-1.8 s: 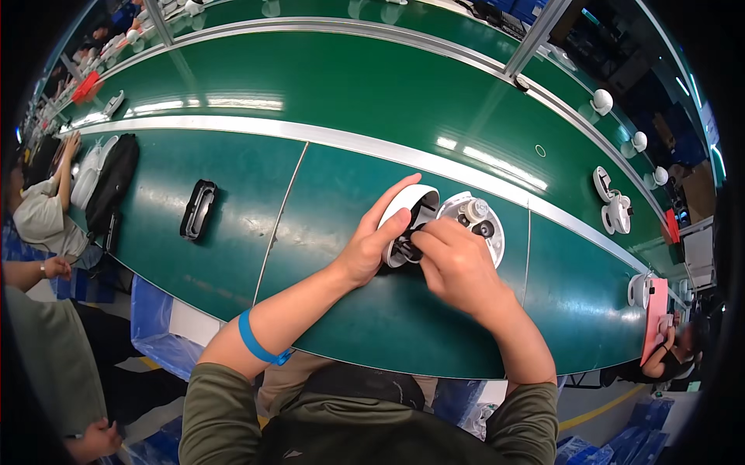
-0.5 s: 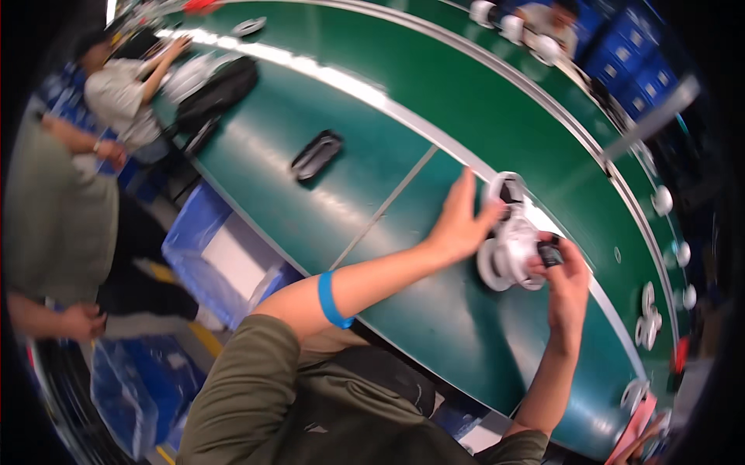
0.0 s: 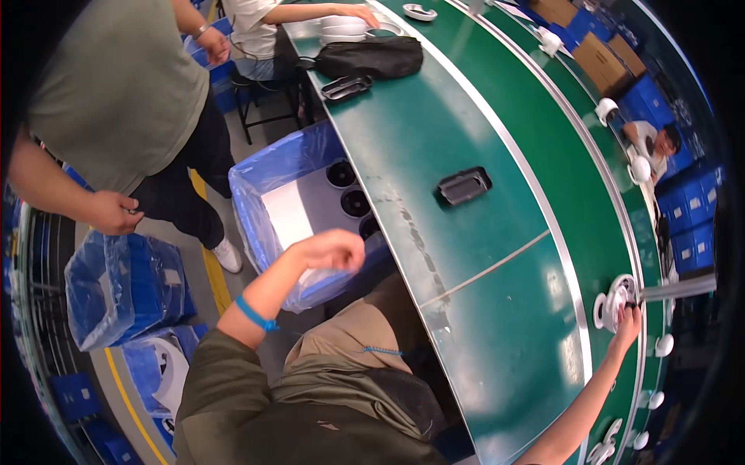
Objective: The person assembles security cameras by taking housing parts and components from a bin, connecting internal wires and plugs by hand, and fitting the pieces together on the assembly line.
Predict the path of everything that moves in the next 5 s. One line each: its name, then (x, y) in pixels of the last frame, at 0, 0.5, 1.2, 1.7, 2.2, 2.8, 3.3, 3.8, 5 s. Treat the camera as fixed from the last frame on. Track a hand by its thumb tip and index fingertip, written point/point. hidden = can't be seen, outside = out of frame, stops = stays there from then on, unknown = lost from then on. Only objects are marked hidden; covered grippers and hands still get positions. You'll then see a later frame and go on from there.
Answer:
white round camera cover with black insert: (624, 291) (650, 343) stops
white camera body with pedestal: (612, 310) (640, 366) stops
black oblong plastic tray: (464, 186) (464, 186) (464, 186) (492, 237) (472, 273) (428, 218) (421, 86) stops
white round camera cover with black insert: (355, 203) (344, 191) (335, 182) (372, 116) (497, 150) (511, 158) stops
white round camera cover with black insert: (371, 229) (362, 225) (354, 222) (344, 191) (467, 190) (490, 195) stops
left hand: (358, 246)/(355, 258) (300, 176)/(293, 183) (334, 180)/(330, 188) (384, 89)/(385, 127) (536, 132)/(497, 138) (469, 230)/(483, 211) (446, 90)/(447, 63) (340, 195)/(339, 188) (315, 164)/(313, 167)
right hand: (627, 306)/(630, 300) (525, 290)/(536, 272) (528, 232)/(527, 194) (554, 275)/(556, 259) (536, 320)/(537, 305) (555, 299)/(564, 281) (551, 312)/(556, 293) (481, 268)/(484, 254) (549, 302)/(554, 286)

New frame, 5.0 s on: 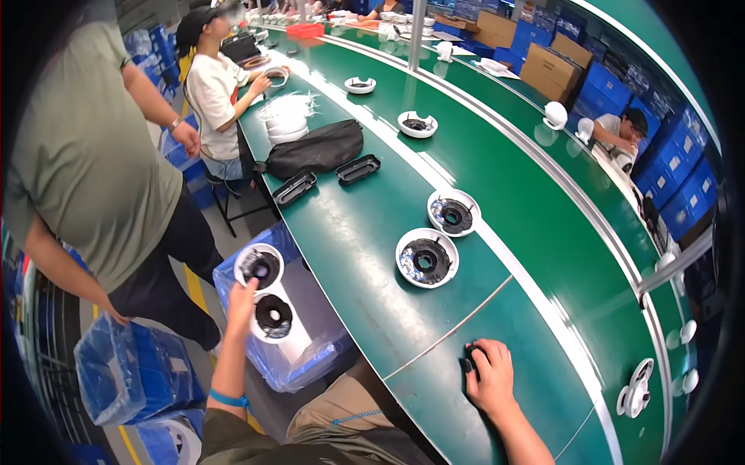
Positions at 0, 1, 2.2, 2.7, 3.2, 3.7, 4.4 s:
white round camera cover with black insert: (258, 267) (399, 209) stops
white round camera cover with black insert: (272, 317) (385, 256) stops
white round camera cover with black insert: hidden hidden hidden (318, 249) (495, 357) (379, 250) (323, 198)
white round camera cover with black insert: hidden hidden hidden (277, 291) (340, 261) (331, 253) (322, 245)
left hand: (258, 277)/(259, 278) (266, 241)/(271, 248) (307, 256)/(311, 259) (293, 264)/(297, 268) outside (494, 315)/(497, 291) (584, 359)/(585, 344)
right hand: (474, 368)/(472, 353) (427, 347)/(428, 334) (443, 330)/(443, 315) (494, 385)/(498, 368) outside outside outside

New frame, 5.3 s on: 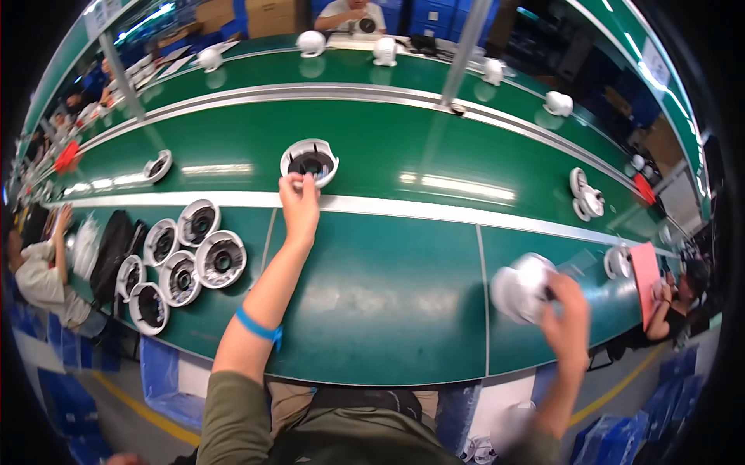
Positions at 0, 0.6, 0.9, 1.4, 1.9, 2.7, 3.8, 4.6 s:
white round camera cover with black insert: (309, 164) (321, 204) (288, 208) (255, 216) (254, 217) (263, 218) (270, 214) (272, 215)
white camera body with pedestal: (524, 289) (422, 257) (410, 249) stops
left hand: (310, 176)/(304, 177) (316, 229)/(306, 205) (271, 210)/(285, 198) (234, 205)/(266, 199) (241, 213)/(266, 198) (254, 222)/(276, 196) (262, 222)/(279, 193) (266, 224)/(283, 194)
right hand: (555, 310)/(554, 290) (376, 242)/(379, 226) (324, 232)/(321, 222) (281, 239)/(281, 231) (278, 242)/(273, 232) (286, 234)/(282, 228) (285, 243)/(284, 238) (287, 245)/(290, 241)

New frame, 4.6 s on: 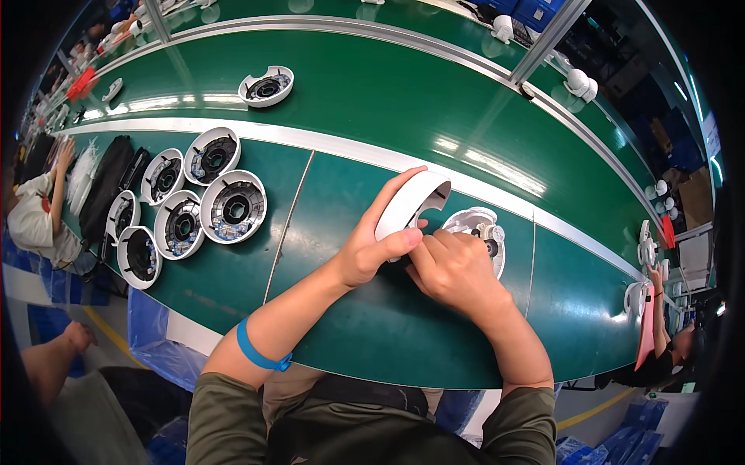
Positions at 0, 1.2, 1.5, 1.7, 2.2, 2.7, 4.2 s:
white round camera cover with black insert: (411, 210) (405, 212) (413, 219) (432, 235) (442, 233) (470, 178) (600, 176)
white camera body with pedestal: (476, 241) (476, 241) (476, 241) (476, 241) (476, 241) (455, 234) (592, 197)
white round camera cover with black insert: (267, 87) (267, 87) (267, 87) (267, 87) (267, 87) (267, 87) (522, 253)
left hand: (417, 238)/(421, 170) (391, 187)/(423, 182) (415, 204)/(433, 187) (440, 231)/(452, 200) (464, 246)/(468, 201) (452, 153)/(455, 147) (547, 273)/(537, 257)
right hand: (412, 260)/(424, 258) (459, 239)/(453, 221) (450, 252)/(446, 241) (447, 282)/(450, 275) (458, 282)/(463, 282) (555, 276)/(543, 245) (507, 454)/(507, 455)

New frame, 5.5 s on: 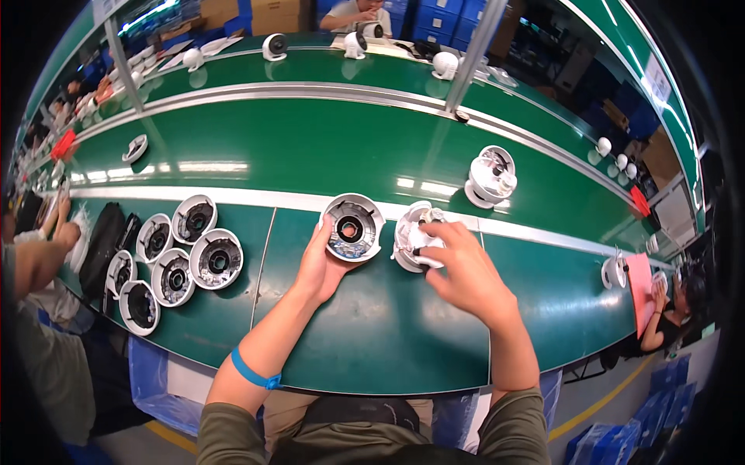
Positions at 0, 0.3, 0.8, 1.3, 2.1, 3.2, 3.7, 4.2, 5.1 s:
white round camera cover with black insert: (353, 228) (321, 217) (311, 215) (303, 217) (306, 222) (312, 227) (318, 229) (319, 230) (333, 233)
white camera body with pedestal: (419, 237) (389, 230) stops
left hand: (326, 215)/(348, 210) (298, 204)/(332, 202) (286, 201)/(321, 200) (281, 200)/(314, 198) (294, 219)/(311, 197) (290, 217)/(311, 204) (295, 220)/(312, 203) (296, 223)/(309, 201) (306, 230)/(319, 202)
right hand: (436, 260)/(426, 246) (373, 243)/(360, 233) (350, 233)/(342, 231) (342, 229)/(335, 225) (326, 248)/(325, 240) (331, 246)/(316, 239) (323, 251)/(319, 240) (322, 249)/(314, 240) (324, 251)/(323, 246)

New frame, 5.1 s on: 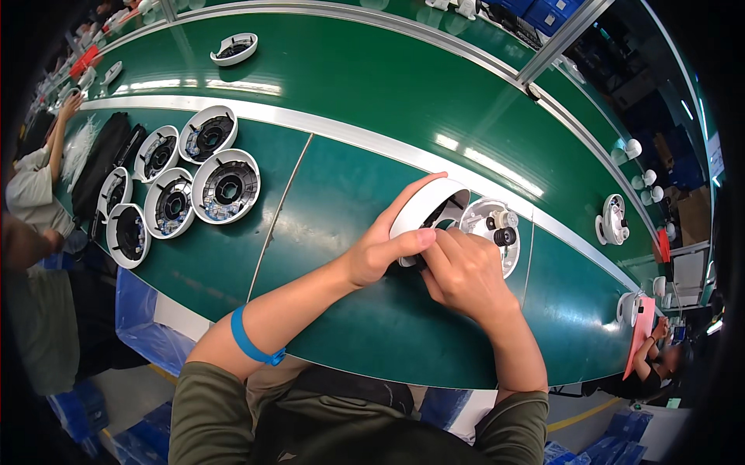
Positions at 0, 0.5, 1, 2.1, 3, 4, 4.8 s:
white round camera cover with black insert: (428, 217) (441, 231) (427, 209) (438, 223) (456, 139) (573, 183) (573, 183)
white camera body with pedestal: (488, 235) (488, 235) (488, 235) (488, 235) (515, 215) (578, 221) (578, 221)
white round camera cover with black insert: (234, 49) (234, 49) (234, 49) (234, 49) (234, 49) (417, 126) (513, 272)
white camera body with pedestal: hidden hidden hidden hidden hidden (495, 454) (602, 414)
left hand: (430, 236)/(443, 175) (455, 268)/(464, 190) (439, 194)/(448, 169) (478, 229)/(477, 187) (492, 164)/(452, 135) (462, 149)/(442, 140) (515, 278)/(511, 267)
right hand: (427, 260)/(433, 256) (445, 254)/(450, 249) (470, 242)/(468, 231) (471, 265)/(475, 254) (554, 218)/(545, 197) (503, 459)/(507, 455) (607, 430)/(616, 417)

